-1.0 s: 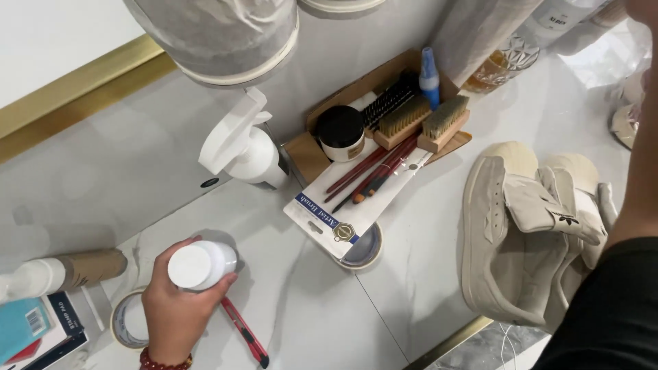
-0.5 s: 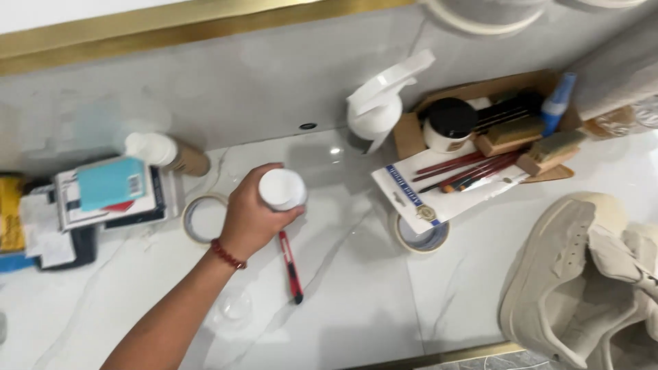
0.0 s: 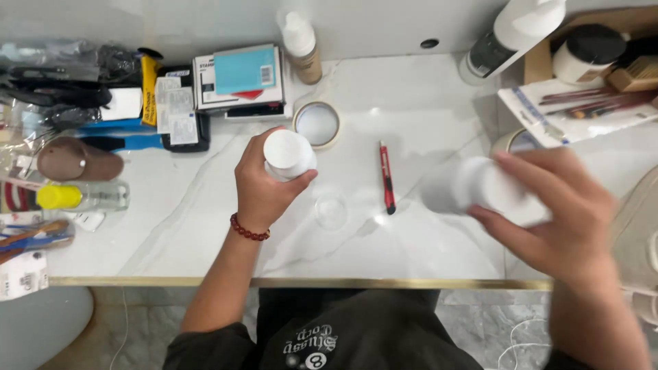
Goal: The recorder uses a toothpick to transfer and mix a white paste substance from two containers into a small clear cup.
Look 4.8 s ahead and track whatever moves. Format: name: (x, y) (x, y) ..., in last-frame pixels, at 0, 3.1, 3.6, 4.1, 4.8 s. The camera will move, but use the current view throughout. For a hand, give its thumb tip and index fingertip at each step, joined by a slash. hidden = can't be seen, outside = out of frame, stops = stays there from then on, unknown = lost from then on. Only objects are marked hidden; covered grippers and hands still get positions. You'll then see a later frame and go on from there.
white bottle with red label: (289, 155) (221, 174) stops
white bottle with blue label: (483, 191) (316, 170) stops
clear cotton swab container: hidden hidden (311, 223) (314, 248) (338, 239)
left hand: (318, 176)/(289, 134) (439, 294)/(468, 263) (358, 244)/(324, 194) (355, 270)/(343, 215) (360, 275)/(359, 203)

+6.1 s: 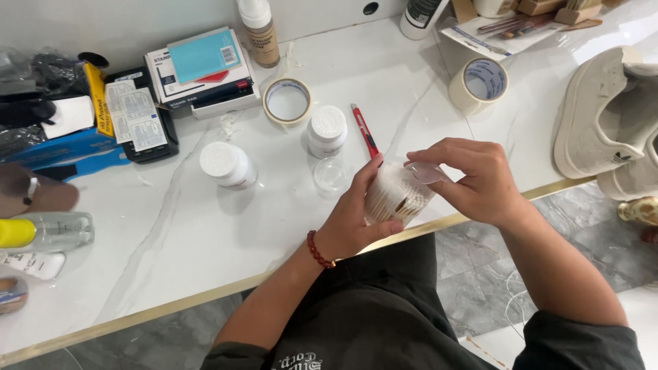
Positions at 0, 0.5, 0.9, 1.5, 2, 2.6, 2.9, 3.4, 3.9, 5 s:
clear cotton swab container: (397, 194) (388, 58) (373, 42) stops
wooden cotton swab: hidden hidden hidden hidden hidden hidden (409, 38) (396, 50) (404, 65) (280, 217)
left hand: (402, 228)/(381, 156) (341, 200)/(325, 170) (246, 183)/(199, 160) (313, 174)/(292, 148) (362, 127)/(353, 86) (353, 135)/(347, 104) (352, 134)/(346, 105) (352, 133)/(347, 104) (355, 136)/(343, 89) (269, 214)/(273, 212)
right hand: (424, 173)/(413, 153) (396, 45)/(396, 27) (342, 122)/(342, 92) (335, 140)/(340, 104) (386, 74)/(393, 60) (390, 60)/(396, 57) (394, 56)/(396, 54) (398, 52)/(400, 51) (421, 77)/(426, 77) (320, 209)/(323, 206)

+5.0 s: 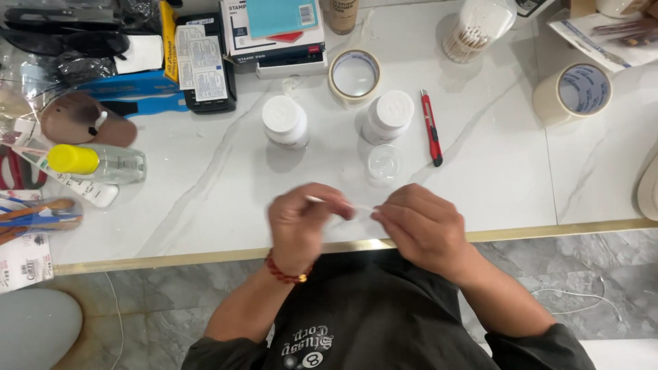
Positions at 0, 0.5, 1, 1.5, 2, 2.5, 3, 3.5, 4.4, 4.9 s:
wooden cotton swab: (339, 205) (320, 193) (336, 206) (295, 205) (331, 211) (327, 197) (322, 188) (326, 170) outside outside
left hand: (329, 199)/(333, 198) (315, 192)/(316, 188) (341, 208)/(342, 205) (289, 199)/(292, 199) (332, 210)/(333, 207) (332, 197)/(332, 193) (325, 188)/(325, 186) (327, 171)/(328, 167) outside outside
right hand: (382, 208)/(387, 206) (376, 201)/(373, 192) (359, 208)/(358, 203) (382, 200)/(378, 205) (368, 206)/(364, 204) (441, 142)/(438, 139) (421, 59)/(422, 62) (434, 67)/(436, 66) outside (376, 368)/(379, 364)

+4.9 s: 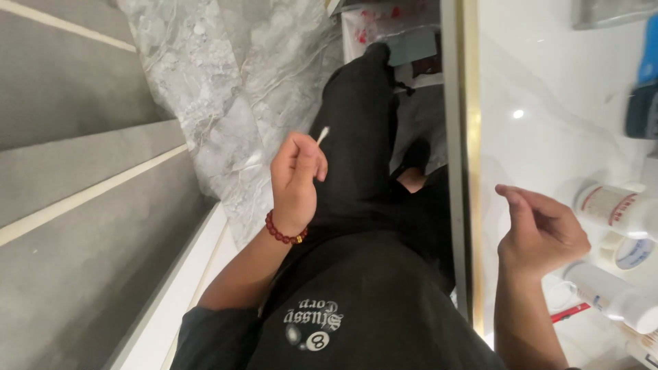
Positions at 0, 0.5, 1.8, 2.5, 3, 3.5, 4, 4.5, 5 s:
wooden cotton swab: (320, 139) outside hidden hidden outside (240, 354) hidden hidden hidden
white plastic bag with blue logo: hidden hidden (283, 362) (294, 355) outside (218, 364) outside outside (224, 350)
left hand: (311, 145)/(319, 162) outside unknown
right hand: (498, 187)/(500, 191) outside (281, 362)/(280, 357) (302, 351)/(301, 347) outside outside outside (188, 313)/(189, 315) (205, 318)/(207, 327)

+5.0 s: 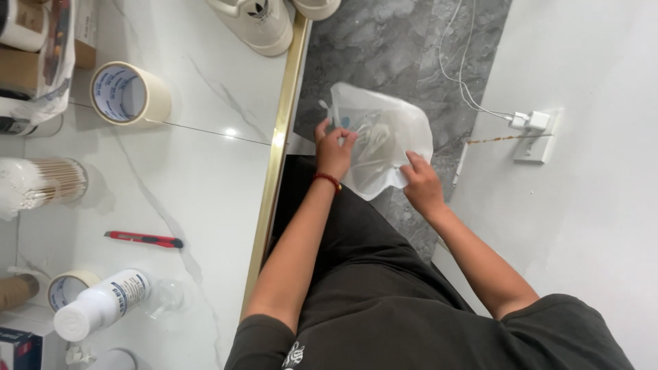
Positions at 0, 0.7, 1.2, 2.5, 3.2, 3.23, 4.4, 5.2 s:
wooden cotton swab: hidden (319, 204) (327, 216) (310, 242) (334, 264) (337, 260) (285, 350) (294, 358)
white plastic bag with blue logo: (378, 139) (394, 147) (420, 161) (420, 161) (440, 158) (439, 159) (367, 224) (367, 224)
left hand: (357, 132)/(352, 136) (321, 206)/(320, 204) (330, 216)/(328, 213) (308, 242)/(305, 241) (332, 263)/(327, 262) (333, 261)/(328, 260) (288, 349)/(275, 350) outside
right hand: (410, 173)/(404, 166) (407, 181)/(404, 159) (341, 214)/(337, 207) (486, 185)/(481, 191) (472, 164)/(474, 165) (472, 166)/(473, 166) (338, 294)/(334, 297) (310, 352)/(313, 348)

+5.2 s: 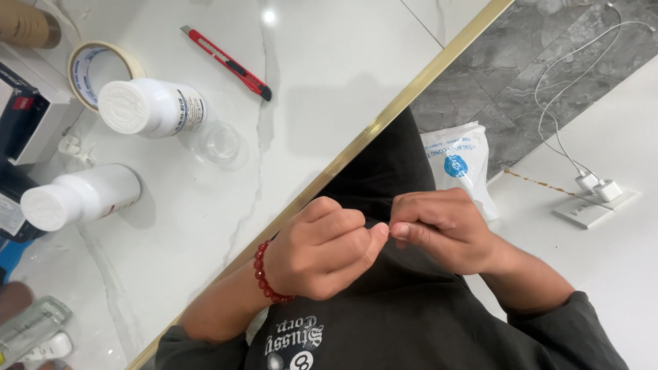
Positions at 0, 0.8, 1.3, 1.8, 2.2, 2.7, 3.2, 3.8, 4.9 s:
wooden cotton swab: (389, 228) (341, 216) (369, 216) (369, 221) (371, 213) (366, 199) (373, 198) (367, 195) (362, 195)
left hand: (379, 229)/(379, 224) (340, 218)/(328, 211) (362, 217)/(356, 212) (361, 225)/(355, 226) (356, 214)/(364, 236) (349, 200)/(363, 235) (362, 201)/(366, 206) (351, 194)/(368, 225) (363, 196)/(361, 190)
right hand: (395, 234)/(399, 233) (437, 183)/(441, 206) (391, 219)/(381, 211) (386, 219)/(377, 218) (382, 210)/(381, 215) (388, 194)/(382, 202) (379, 195)/(378, 200) (382, 193)/(379, 197) (386, 194)/(388, 200)

